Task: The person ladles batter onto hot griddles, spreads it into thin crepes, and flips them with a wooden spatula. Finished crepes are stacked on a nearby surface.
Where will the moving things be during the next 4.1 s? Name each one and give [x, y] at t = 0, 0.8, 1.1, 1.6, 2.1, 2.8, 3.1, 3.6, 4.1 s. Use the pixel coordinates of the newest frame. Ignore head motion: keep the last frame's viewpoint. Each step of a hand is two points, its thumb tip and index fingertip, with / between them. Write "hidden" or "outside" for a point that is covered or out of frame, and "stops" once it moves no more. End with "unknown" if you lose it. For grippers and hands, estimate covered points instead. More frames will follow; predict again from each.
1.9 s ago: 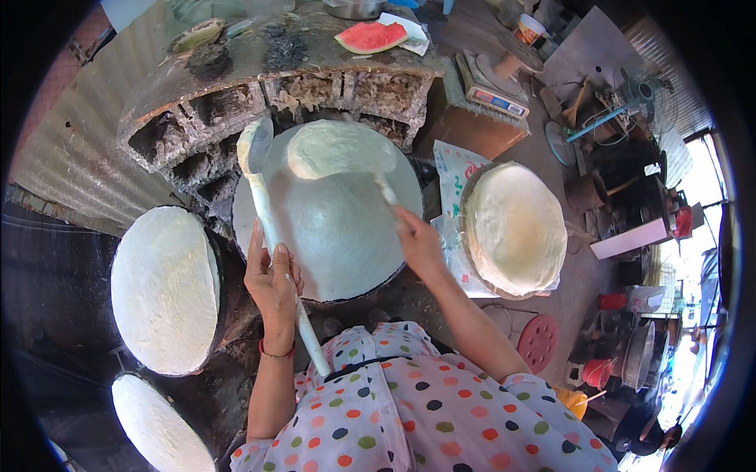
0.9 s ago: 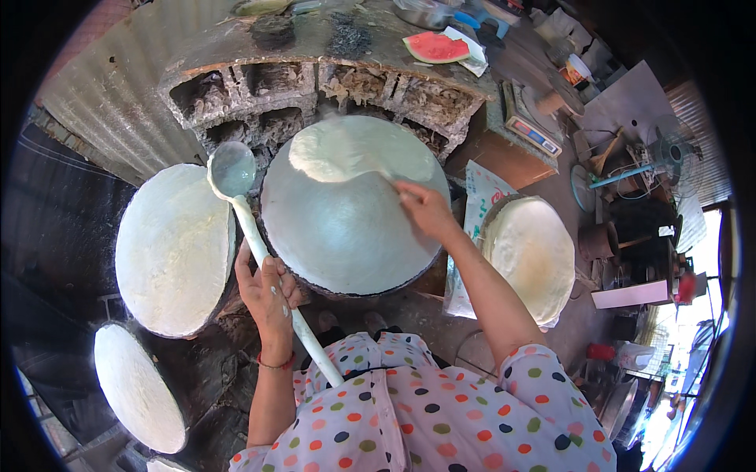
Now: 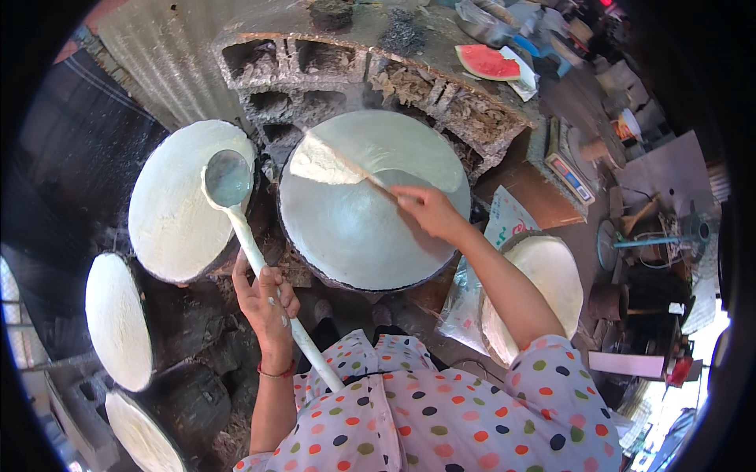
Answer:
long white-handled ladle: [260, 265] [296, 309] [297, 315] [305, 321] [305, 317] [194, 387] [201, 393] [211, 393] [232, 379]
long flat wooden spatula: [372, 179] [377, 157] [391, 198] [368, 177] [396, 233] [296, 268] [341, 308] [341, 297] [375, 298]
left hand: [265, 265]/[249, 250] [303, 307]/[274, 295] [306, 311]/[277, 301] [314, 321]/[282, 308] [311, 318]/[282, 299] [197, 395]/[182, 369] [199, 397]/[187, 368] [207, 397]/[195, 368] [231, 382]/[219, 353]
right hand: [409, 205]/[401, 191] [413, 179]/[401, 170] [423, 206]/[409, 195] [415, 201]/[400, 191] [446, 255]/[436, 238] [291, 285]/[293, 273] [340, 325]/[331, 322] [357, 337]/[357, 335] [404, 339]/[402, 337]

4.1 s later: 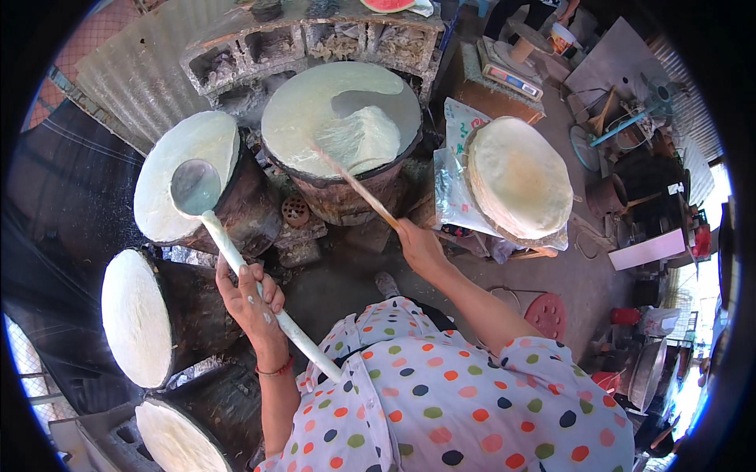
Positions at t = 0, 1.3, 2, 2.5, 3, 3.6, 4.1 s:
long white-handled ladle: [243, 271] [267, 230] [273, 223] [260, 238] [271, 211] [363, 177] [327, 196]
long flat wooden spatula: [366, 196] [411, 113] [419, 117] [418, 144] [413, 117] [380, 174] [349, 159]
left hand: [241, 266]/[229, 250] [269, 222]/[249, 215] [272, 214]/[253, 206] [260, 229]/[242, 222] [268, 197]/[251, 189] [357, 157]/[333, 154] [293, 171]/[305, 172]
right hand: [407, 225]/[405, 227] [444, 140]/[446, 144] [428, 142]/[424, 132] [417, 158]/[416, 146] [418, 135]/[413, 128] [395, 185]/[387, 176] [402, 180]/[392, 175]

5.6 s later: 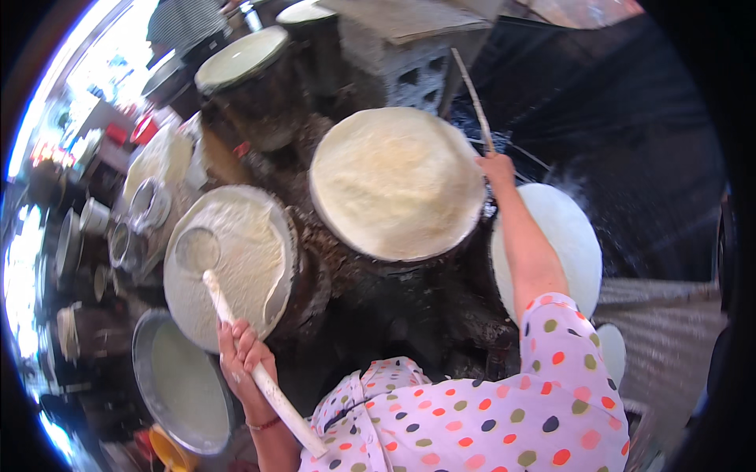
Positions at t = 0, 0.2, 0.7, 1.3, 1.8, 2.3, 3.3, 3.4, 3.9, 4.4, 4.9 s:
long white-handled ladle: [241, 345] [235, 342] [261, 284] [297, 305] [294, 348] [297, 376] [148, 255] [124, 269] [149, 350] [170, 334] [74, 323]
long flat wooden spatula: [478, 112] [468, 102] [598, 201] outside outside outside [231, 190] [176, 193] [148, 286] [153, 293] [82, 271]
large round cooked crepe: [398, 183] [400, 184] [448, 228] outside outside outside hidden hidden hidden hidden hidden
left hand: [219, 325]/[227, 321] [211, 322]/[214, 309] [253, 262]/[262, 250] [302, 278]/[294, 290] [310, 332]/[295, 338] [309, 372]/[286, 371] [144, 233]/[147, 241] [118, 243]/[123, 244] [140, 338]/[143, 337] [161, 326]/[163, 326] [65, 316]/[68, 313]
right hand: [477, 159]/[485, 159] [477, 154]/[485, 157] [553, 243]/[550, 254] outside outside outside [237, 252]/[245, 231] [186, 235]/[191, 217] [151, 276]/[152, 282] [158, 281]/[162, 286] [89, 265]/[92, 268]

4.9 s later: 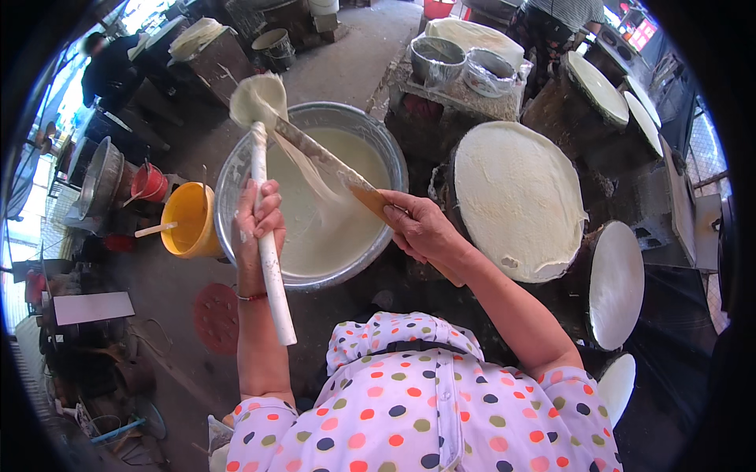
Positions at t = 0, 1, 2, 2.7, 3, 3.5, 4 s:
long white-handled ladle: [262, 212] [579, 241] [614, 290] [623, 283] [619, 282] [616, 269] [609, 257]
long flat wooden spatula: [354, 183] [568, 309] [607, 354] [615, 306] [617, 331] [625, 324] [625, 311]
left hand: [249, 182]/[261, 186] [591, 222]/[592, 225] [615, 292]/[630, 289] [627, 286]/[633, 270] [623, 284]/[627, 267] [620, 268]/[621, 253] [614, 257]/[612, 240]
right hand: [388, 210]/[372, 200] [546, 352]/[564, 344] [583, 370]/[590, 368] [605, 317]/[611, 313] [602, 340]/[608, 336] [612, 337]/[616, 332] [619, 322]/[620, 315]

